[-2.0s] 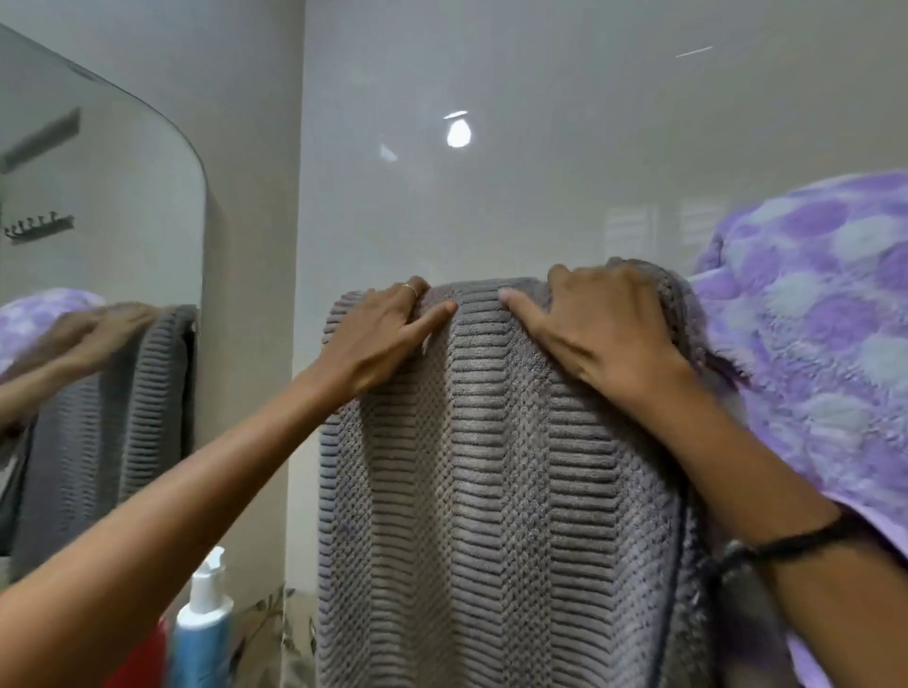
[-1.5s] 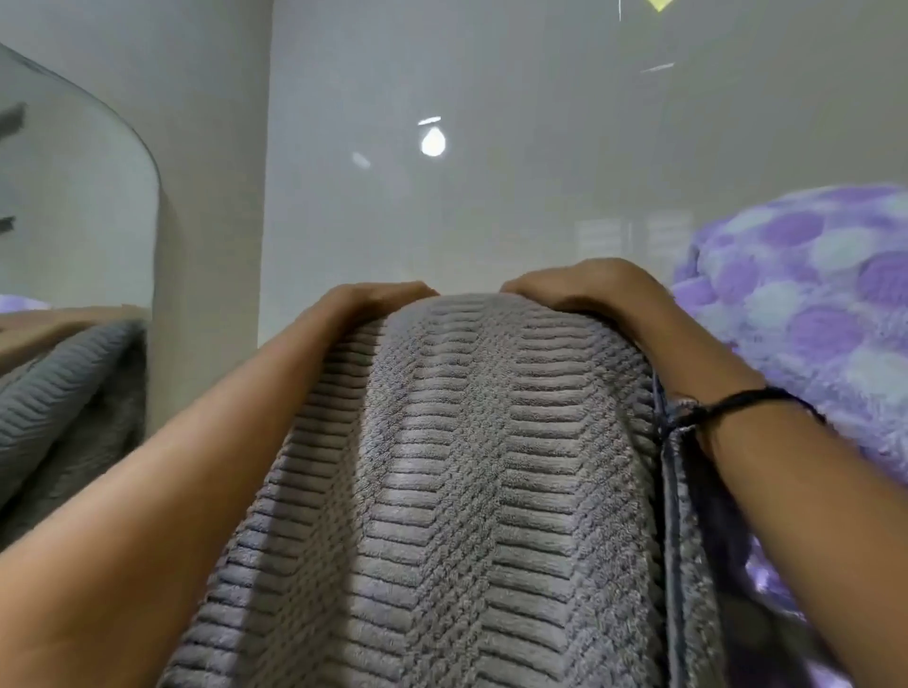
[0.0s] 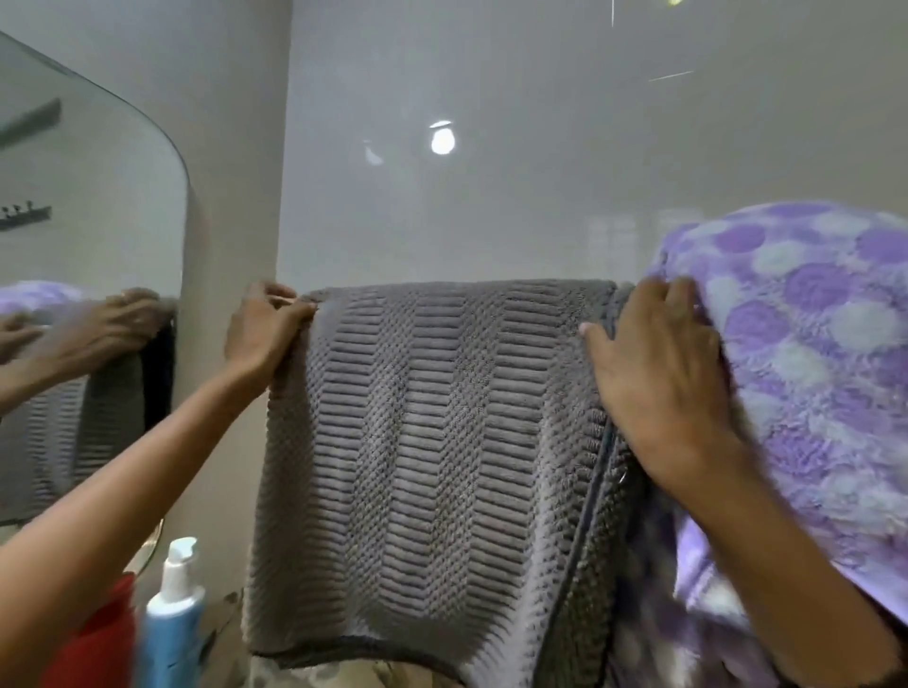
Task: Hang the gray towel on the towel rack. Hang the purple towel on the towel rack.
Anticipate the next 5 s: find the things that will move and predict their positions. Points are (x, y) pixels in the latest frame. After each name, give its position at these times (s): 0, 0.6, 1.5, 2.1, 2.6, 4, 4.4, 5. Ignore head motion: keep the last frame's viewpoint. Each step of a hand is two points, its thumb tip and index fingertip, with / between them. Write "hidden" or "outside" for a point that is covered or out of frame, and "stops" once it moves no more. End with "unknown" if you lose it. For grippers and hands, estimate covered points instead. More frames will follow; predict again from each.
gray ribbed towel: (433, 468) (441, 461) (473, 492) (525, 499) stops
purple and white dotted towel: (802, 397) (802, 397) (802, 397) outside outside outside outside outside
left hand: (315, 305)/(301, 302) (422, 278)/(412, 313) (603, 344)/(595, 292) outside/(879, 269) (896, 301)/(760, 262) (583, 283)/(574, 308) (571, 294)/(554, 309) (560, 300)/(550, 307)
right hand: (592, 315)/(635, 293) (476, 271)/(526, 314) (612, 327)/(579, 259) (805, 323)/(834, 223) (876, 419)/outside (845, 409)/outside (764, 279)/(864, 235) outside

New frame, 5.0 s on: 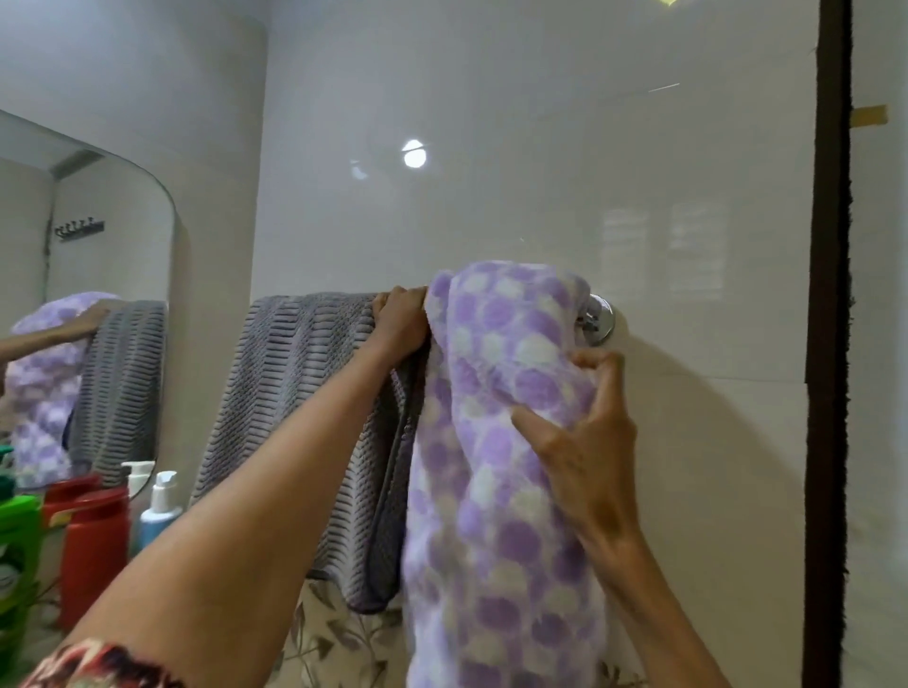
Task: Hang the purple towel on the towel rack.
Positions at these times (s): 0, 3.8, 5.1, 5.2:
purple and white dotted towel: (499, 475) hidden outside outside

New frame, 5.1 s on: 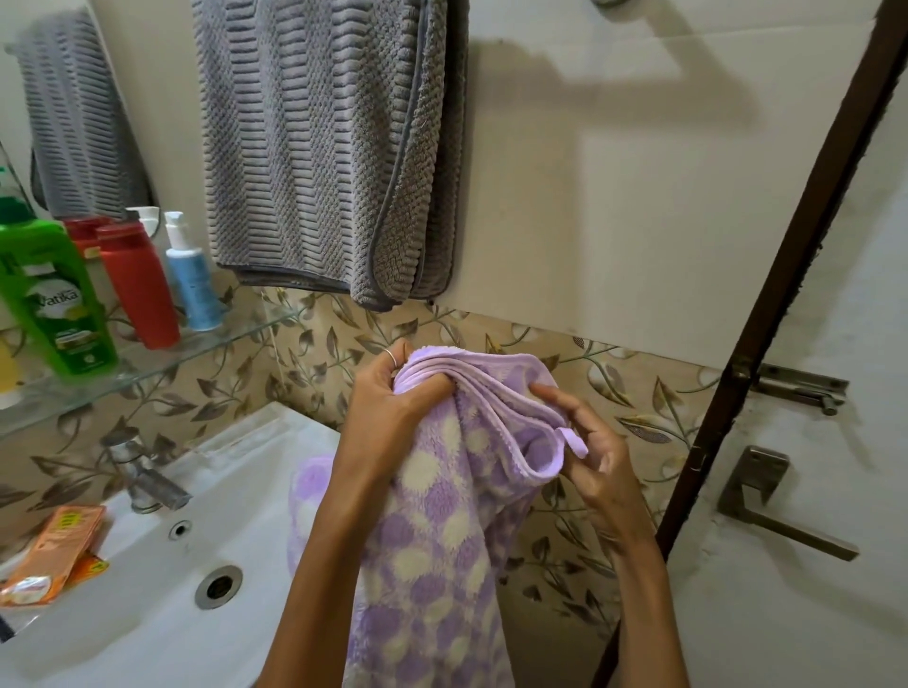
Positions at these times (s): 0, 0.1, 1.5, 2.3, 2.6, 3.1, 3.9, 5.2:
purple and white dotted towel: (433, 525) (431, 527) (463, 526) (543, 557) (523, 568) (517, 541) (479, 381) (409, 93)
left hand: (449, 375)/(446, 371) (442, 375)/(446, 366) (468, 387)/(467, 395) (513, 472)/(500, 439) (502, 473)/(487, 458) (346, 448)/(338, 457) (390, 314)/(344, 226) outside
right hand: (538, 436)/(527, 388) (535, 436)/(525, 389) (543, 433)/(545, 402) (554, 427)/(540, 408) (572, 431)/(554, 407) (606, 418)/(607, 397) (632, 293)/(629, 273) outside

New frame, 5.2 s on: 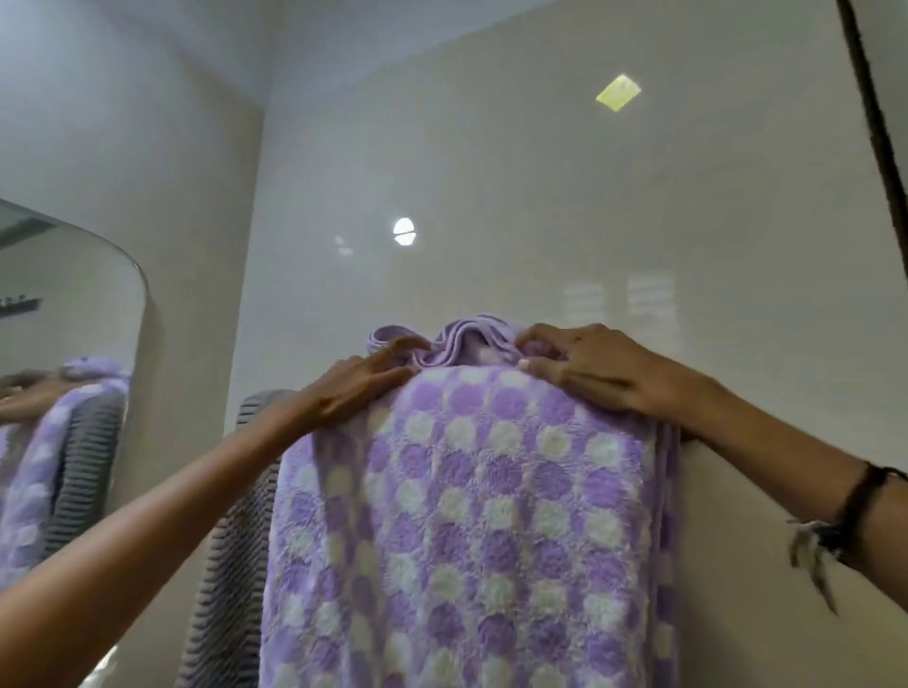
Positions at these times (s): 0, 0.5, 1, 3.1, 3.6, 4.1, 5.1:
purple and white dotted towel: (475, 518) (455, 535) (440, 548) (463, 553) (461, 574) (459, 591) (478, 567)

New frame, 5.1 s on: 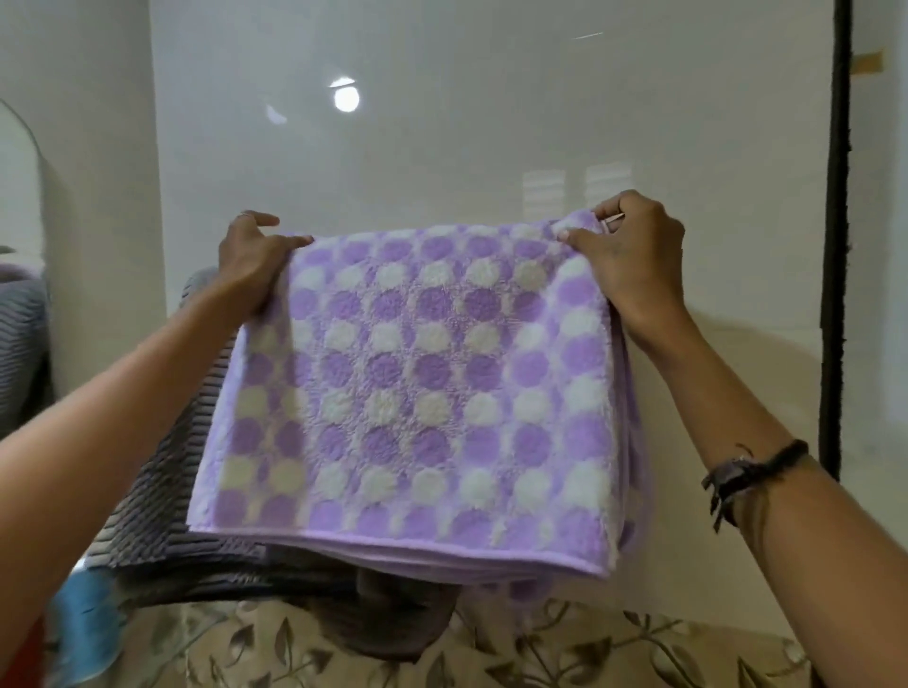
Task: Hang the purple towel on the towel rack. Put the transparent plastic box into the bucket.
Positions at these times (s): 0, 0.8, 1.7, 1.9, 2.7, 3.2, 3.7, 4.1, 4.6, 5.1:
purple and white dotted towel: (426, 397) (417, 427) (429, 419) (431, 427) (441, 438) (441, 438) (441, 438) (441, 438) (441, 438) hidden
left hand: (312, 234)/(278, 220) (370, 239)/(371, 220) (382, 246)/(392, 258) (325, 305)/(298, 262) (344, 505)/(313, 443) (254, 679)/(264, 668) outside outside outside unknown
right hand: (556, 223)/(587, 220) (487, 234)/(488, 221) (449, 227)/(473, 242) (368, 227)/(394, 220) (345, 443)/(352, 366) (262, 687)/(254, 680) outside outside outside outside

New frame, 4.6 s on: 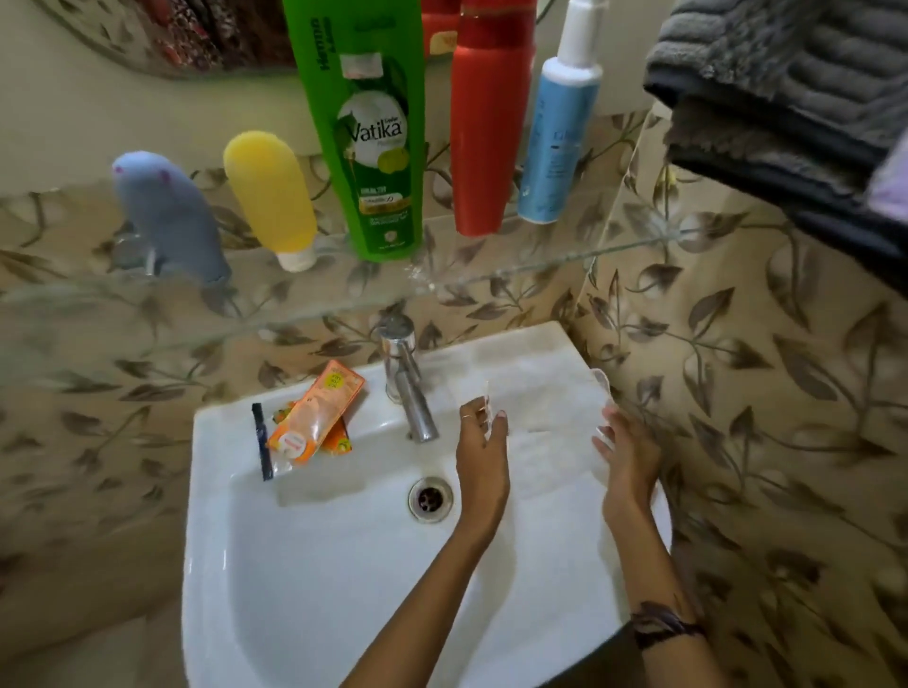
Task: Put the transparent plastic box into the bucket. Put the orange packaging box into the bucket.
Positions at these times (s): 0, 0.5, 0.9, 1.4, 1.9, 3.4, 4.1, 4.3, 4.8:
transparent plastic box: (548, 418) outside outside outside outside outside stops
orange packaging box: (316, 411) (316, 411) (316, 411) (316, 411) (316, 411) (316, 411) (325, 409) (322, 408) (183, 687)
left hand: (499, 410)/(496, 398) outside outside outside outside (253, 624)/(267, 635) (301, 399)/(305, 401) (296, 406)/(295, 397) outside/(167, 676)
right hand: (605, 413)/(605, 410) (495, 681)/(496, 682) outside outside outside (287, 608)/(271, 604) (340, 416)/(336, 415) (339, 414)/(343, 408) (205, 680)/(213, 665)

